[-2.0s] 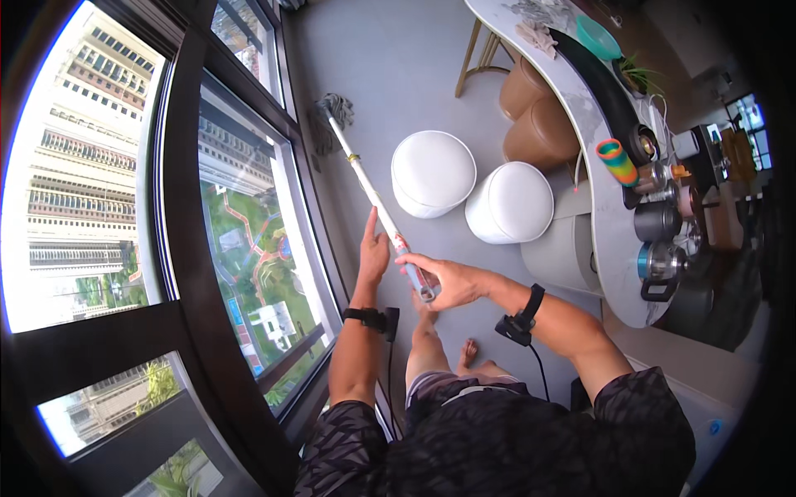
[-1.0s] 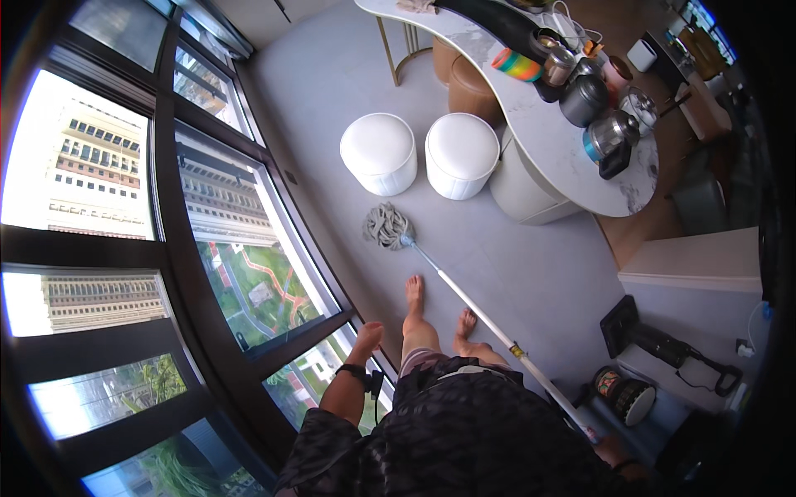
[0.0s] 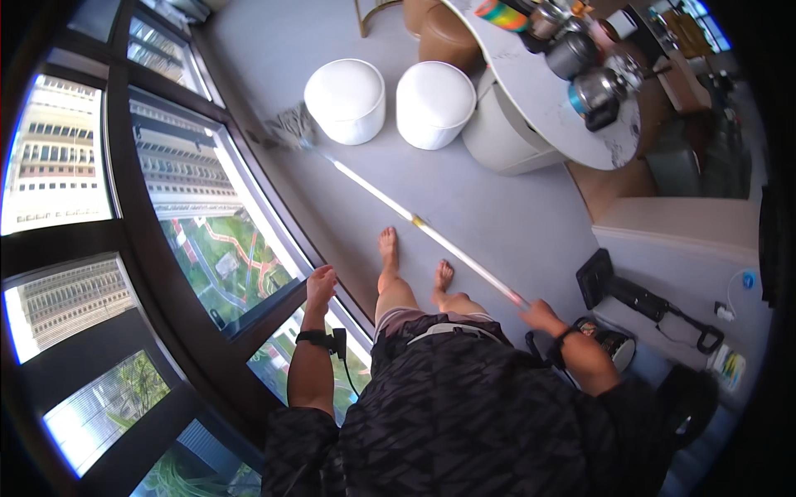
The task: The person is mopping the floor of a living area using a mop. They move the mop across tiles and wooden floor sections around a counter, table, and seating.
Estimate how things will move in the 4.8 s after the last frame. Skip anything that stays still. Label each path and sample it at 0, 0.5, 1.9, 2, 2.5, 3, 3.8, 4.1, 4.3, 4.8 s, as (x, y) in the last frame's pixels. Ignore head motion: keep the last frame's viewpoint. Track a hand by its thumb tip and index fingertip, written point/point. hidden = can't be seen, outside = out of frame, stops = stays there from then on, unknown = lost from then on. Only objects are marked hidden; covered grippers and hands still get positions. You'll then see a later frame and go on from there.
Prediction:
white-handled gray string mop: (418, 222) (528, 312) (453, 234) (482, 276) (394, 171) (381, 159) (439, 196) (296, 120) (343, 148) (530, 327)
left hand: (333, 271)/(334, 268) (306, 221)/(303, 215) (341, 262)/(339, 256) (347, 266)/(345, 261) (336, 282)/(338, 279) (332, 280)/(333, 278) (346, 284)/(348, 283) (335, 296)/(335, 294) (337, 297)/(338, 295) (364, 276)/(363, 273)
right hand: (520, 315)/(529, 315) (589, 413)/(590, 409) (532, 354)/(537, 359) (556, 386)/(562, 393) (498, 271)/(506, 275) (480, 264)/(486, 270) (546, 295)/(552, 293) (380, 206)/(386, 211) (447, 239)/(453, 242) (594, 418)/(599, 406)

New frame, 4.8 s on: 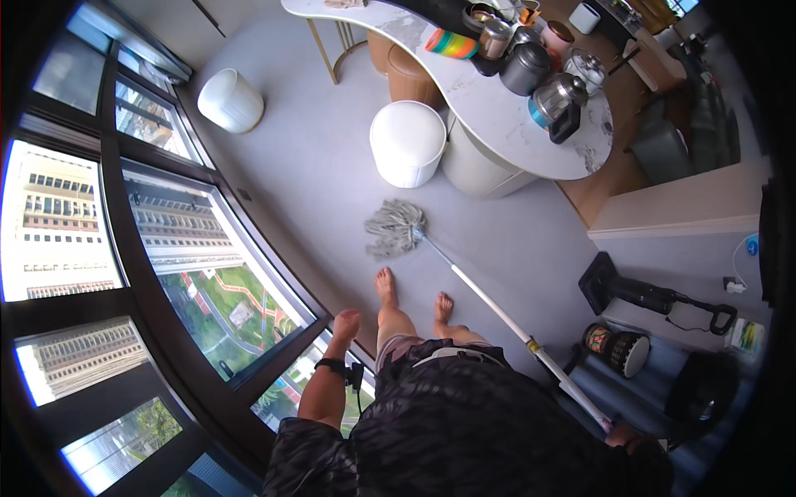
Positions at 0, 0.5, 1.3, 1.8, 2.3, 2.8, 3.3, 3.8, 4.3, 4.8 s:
white-handled gray string mop: (534, 345) (403, 199) (347, 138) (373, 108) (347, 51) (342, 67) (336, 52) (344, 31) (359, 35) (366, 48)
left hand: (360, 315)/(360, 311) (390, 260)/(392, 253) (364, 180)/(366, 151) (391, 143)/(398, 135) (367, 92)/(368, 84) (384, 123)/(374, 117) (386, 99)/(377, 100) (368, 70)/(364, 68) (397, 76)/(391, 75) (405, 94)/(402, 91)
right hand: (607, 427)/(611, 415) (489, 316)/(500, 322) (454, 231)/(447, 221) (418, 215)/(431, 197) (340, 110)/(357, 105) (335, 121)/(372, 118) (310, 84)/(333, 77) (308, 81)/(315, 75) (338, 81)/(342, 68) (342, 33)/(363, 51)

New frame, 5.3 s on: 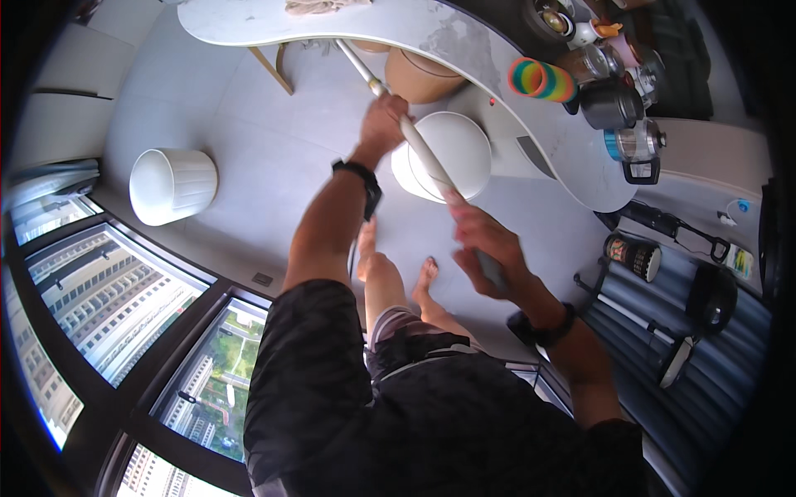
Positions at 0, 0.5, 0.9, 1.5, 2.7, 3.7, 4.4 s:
white-handled gray string mop: (377, 87) (482, 201) (382, 103) (418, 223) (309, 189) (501, 352) (492, 335)
left hand: (419, 120)/(408, 119) (535, 220)/(521, 221) (425, 135)/(416, 135) (491, 220)/(482, 223) (419, 181)/(404, 193) (488, 308)/(477, 310) (455, 299)/(449, 297)
right hand: (467, 253)/(474, 248) (654, 439)/(664, 416) (520, 280)/(524, 281) (690, 345)/(680, 329) (664, 431)/(669, 385) (628, 388)/(619, 389) (628, 387)/(623, 388)

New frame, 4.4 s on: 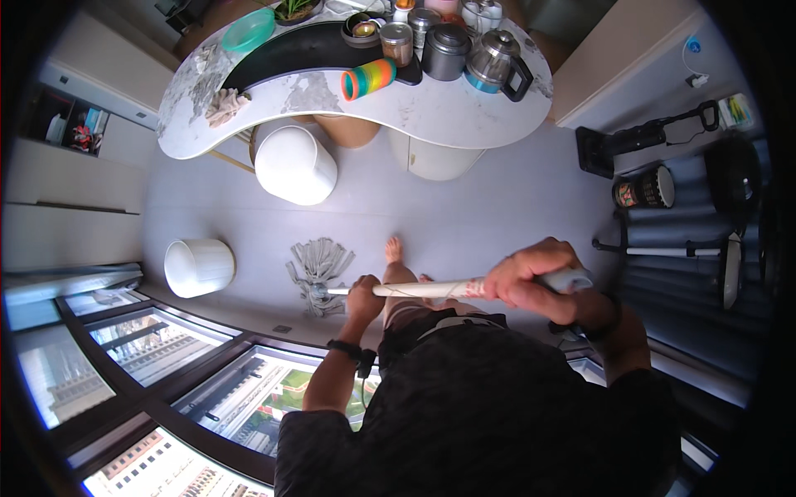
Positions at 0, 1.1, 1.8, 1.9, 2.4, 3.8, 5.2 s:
white-handled gray string mop: (366, 291) (488, 219) (506, 219) (560, 234) (587, 242) (596, 230) (652, 237)
left hand: (389, 288)/(381, 287) (515, 252)/(516, 250) (485, 235)/(485, 231) (554, 252)/(555, 247) (602, 264)/(604, 258) (568, 244)/(563, 240) (623, 263)/(623, 258)
right hand: (514, 293)/(511, 298) (732, 306)/(723, 297) (663, 272)/(651, 281) (711, 303)/(703, 307) (751, 300)/(741, 296) (714, 279)/(710, 278) (716, 323)/(711, 326)

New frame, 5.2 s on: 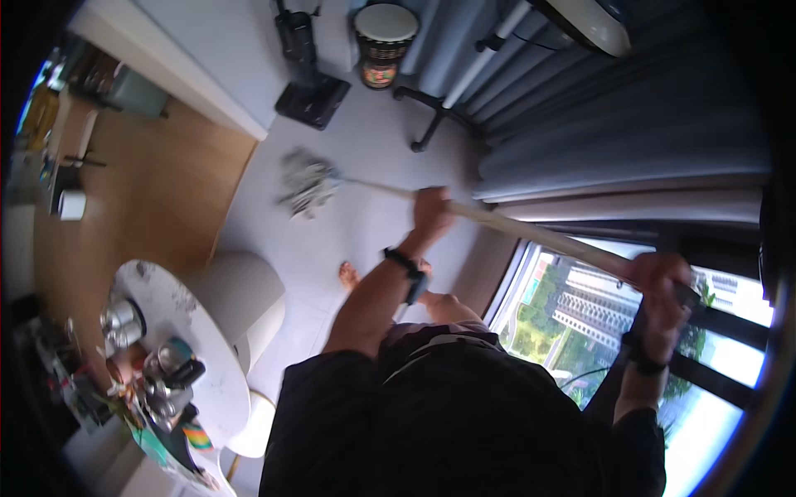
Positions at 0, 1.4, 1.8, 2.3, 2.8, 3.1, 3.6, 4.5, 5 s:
white-handled gray string mop: (430, 201) (317, 347) (230, 233) (349, 377) (297, 348) (201, 254) (367, 315) (351, 261) (246, 292)
left hand: (451, 210)/(444, 211) (343, 308)/(340, 308) (248, 187)/(245, 188) (337, 331)/(335, 332) (289, 306)/(291, 305) (182, 219)/(182, 222) (327, 306)/(327, 306) (325, 249)/(333, 243) (216, 280)/(217, 286)
right hand: (656, 287)/(647, 290) (240, 228)/(251, 225) (96, 19)/(110, 12) (175, 355)/(175, 335) (104, 291)/(107, 281) unknown

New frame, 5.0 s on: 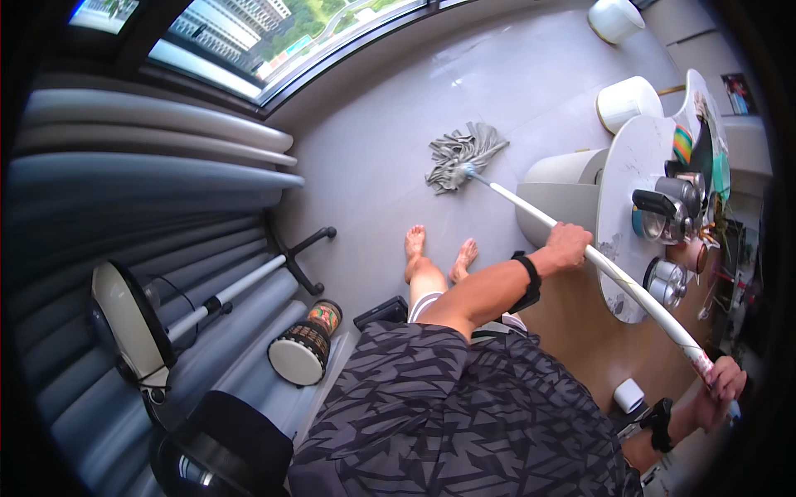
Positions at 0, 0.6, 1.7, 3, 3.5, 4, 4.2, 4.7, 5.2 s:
white-handled gray string mop: (562, 232) (361, 223) (609, 347) (641, 363) (583, 341) (571, 351) (615, 360) (663, 382) (617, 371)
left hand: (576, 254)/(579, 249) (380, 227)/(374, 230) (567, 333)/(567, 324) (607, 358)/(608, 349) (549, 323)/(545, 318) (526, 327)/(523, 322) (577, 336)/(574, 331) (634, 365)/(634, 358) (591, 353)/(586, 347)
right hand: (726, 393)/(721, 391) (539, 274)/(537, 285) (675, 445)/(669, 443) (687, 438)/(683, 439) (665, 376)/(661, 379) (645, 387)/(639, 387) (665, 397)/(662, 398) (688, 433)/(682, 433) (686, 389)/(680, 394)

